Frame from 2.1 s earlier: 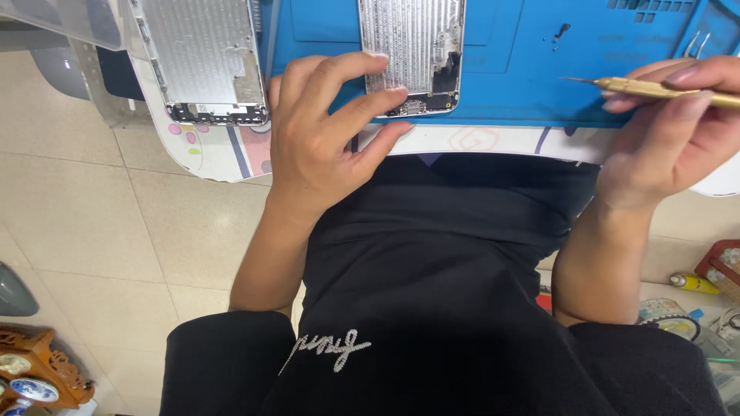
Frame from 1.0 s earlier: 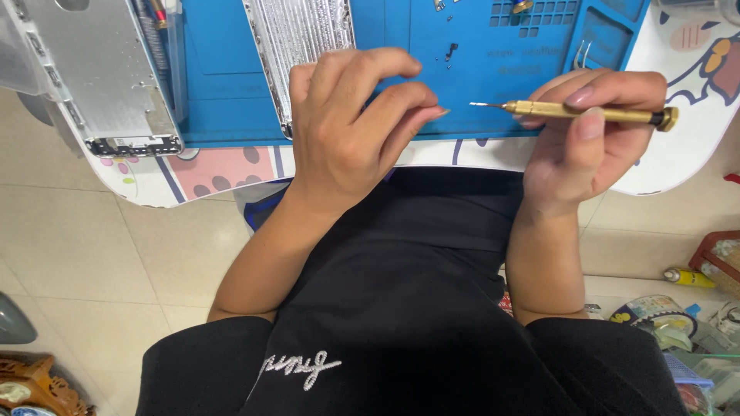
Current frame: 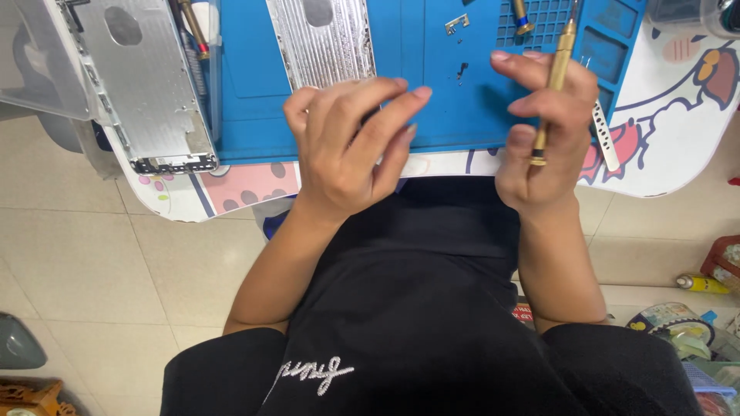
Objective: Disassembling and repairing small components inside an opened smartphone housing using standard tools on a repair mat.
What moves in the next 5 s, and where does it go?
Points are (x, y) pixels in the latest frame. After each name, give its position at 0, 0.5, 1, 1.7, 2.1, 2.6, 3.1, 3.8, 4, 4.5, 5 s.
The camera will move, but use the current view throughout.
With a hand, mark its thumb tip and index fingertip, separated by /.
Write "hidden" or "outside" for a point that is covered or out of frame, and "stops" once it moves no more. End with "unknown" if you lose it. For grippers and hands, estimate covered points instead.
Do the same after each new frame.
gold precision screwdriver: (554, 83) (512, 58) (542, 69) (535, 91) (539, 94) (529, 140) (529, 139) (525, 142) (524, 143) (519, 142) (502, 122)
left hand: (411, 119)/(418, 92) (422, 121)/(424, 95) (419, 120)/(423, 94) (421, 121)/(425, 92) (423, 117)/(423, 92) (437, 141)/(431, 117) (439, 137)/(428, 125) (435, 141)/(429, 130) (435, 141)/(429, 130) (439, 169)/(425, 123) (316, 167)/(312, 143)
right hand: (513, 116)/(519, 103) (471, 88)/(485, 83) (529, 111)/(511, 63) (531, 96)/(514, 78) (554, 112)/(534, 84) (549, 145)/(522, 129) (543, 140)/(519, 129) (538, 145)/(512, 129) (533, 145)/(510, 131) (537, 145)/(506, 127) (482, 122)/(492, 102)

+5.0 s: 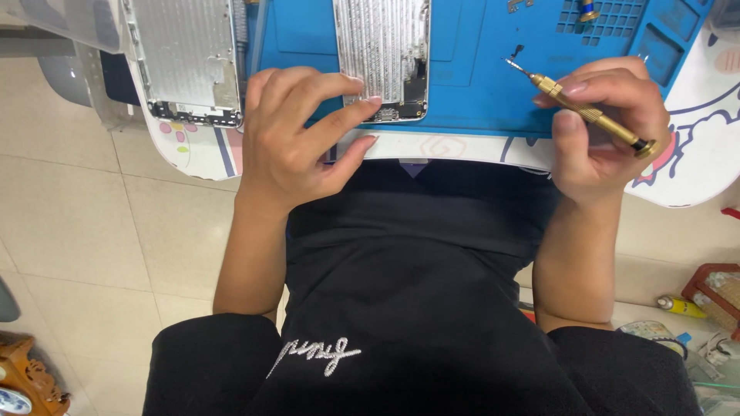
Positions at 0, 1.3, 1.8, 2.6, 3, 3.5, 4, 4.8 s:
gold precision screwdriver: (582, 106) (444, 132) (442, 134) (478, 115) (446, 116) (432, 124) (407, 146) (406, 144)
left hand: (366, 135)/(372, 107) (381, 131)/(379, 107) (382, 132)/(378, 114) (380, 136)/(374, 117) (378, 140)/(374, 121) stops
right hand: (561, 104)/(573, 85) (418, 149)/(429, 142) (423, 149)/(425, 143) (463, 124)/(442, 112) (419, 122)/(413, 118) (390, 131)/(400, 121) (369, 154)/(366, 118) (392, 156)/(424, 148)

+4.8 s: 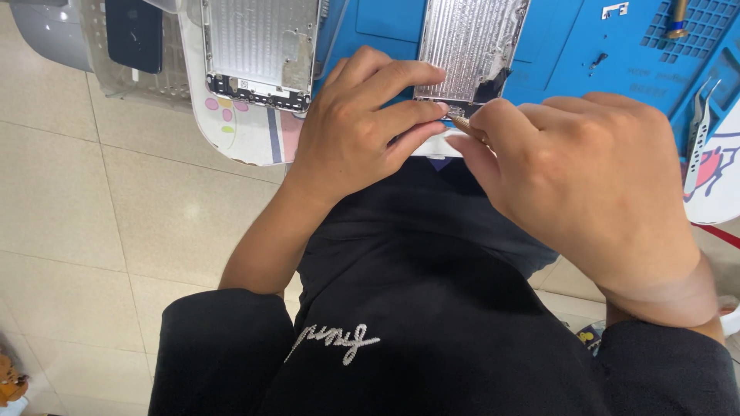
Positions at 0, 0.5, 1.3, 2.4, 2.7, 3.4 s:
gold precision screwdriver: (486, 138) (497, 131) (500, 141) (688, 76) (710, 66) (701, 65)
left hand: (444, 133)/(436, 113) (437, 130)/(437, 111) (443, 123)/(440, 101) (496, 132)/(521, 61) (503, 139)/(522, 54) (497, 136)/(515, 53)
right hand: (468, 149)/(505, 143) (466, 141)/(519, 140) (480, 160)/(485, 128) (685, 86)/(688, 69) (724, 81)/(705, 63) (713, 63)/(682, 61)

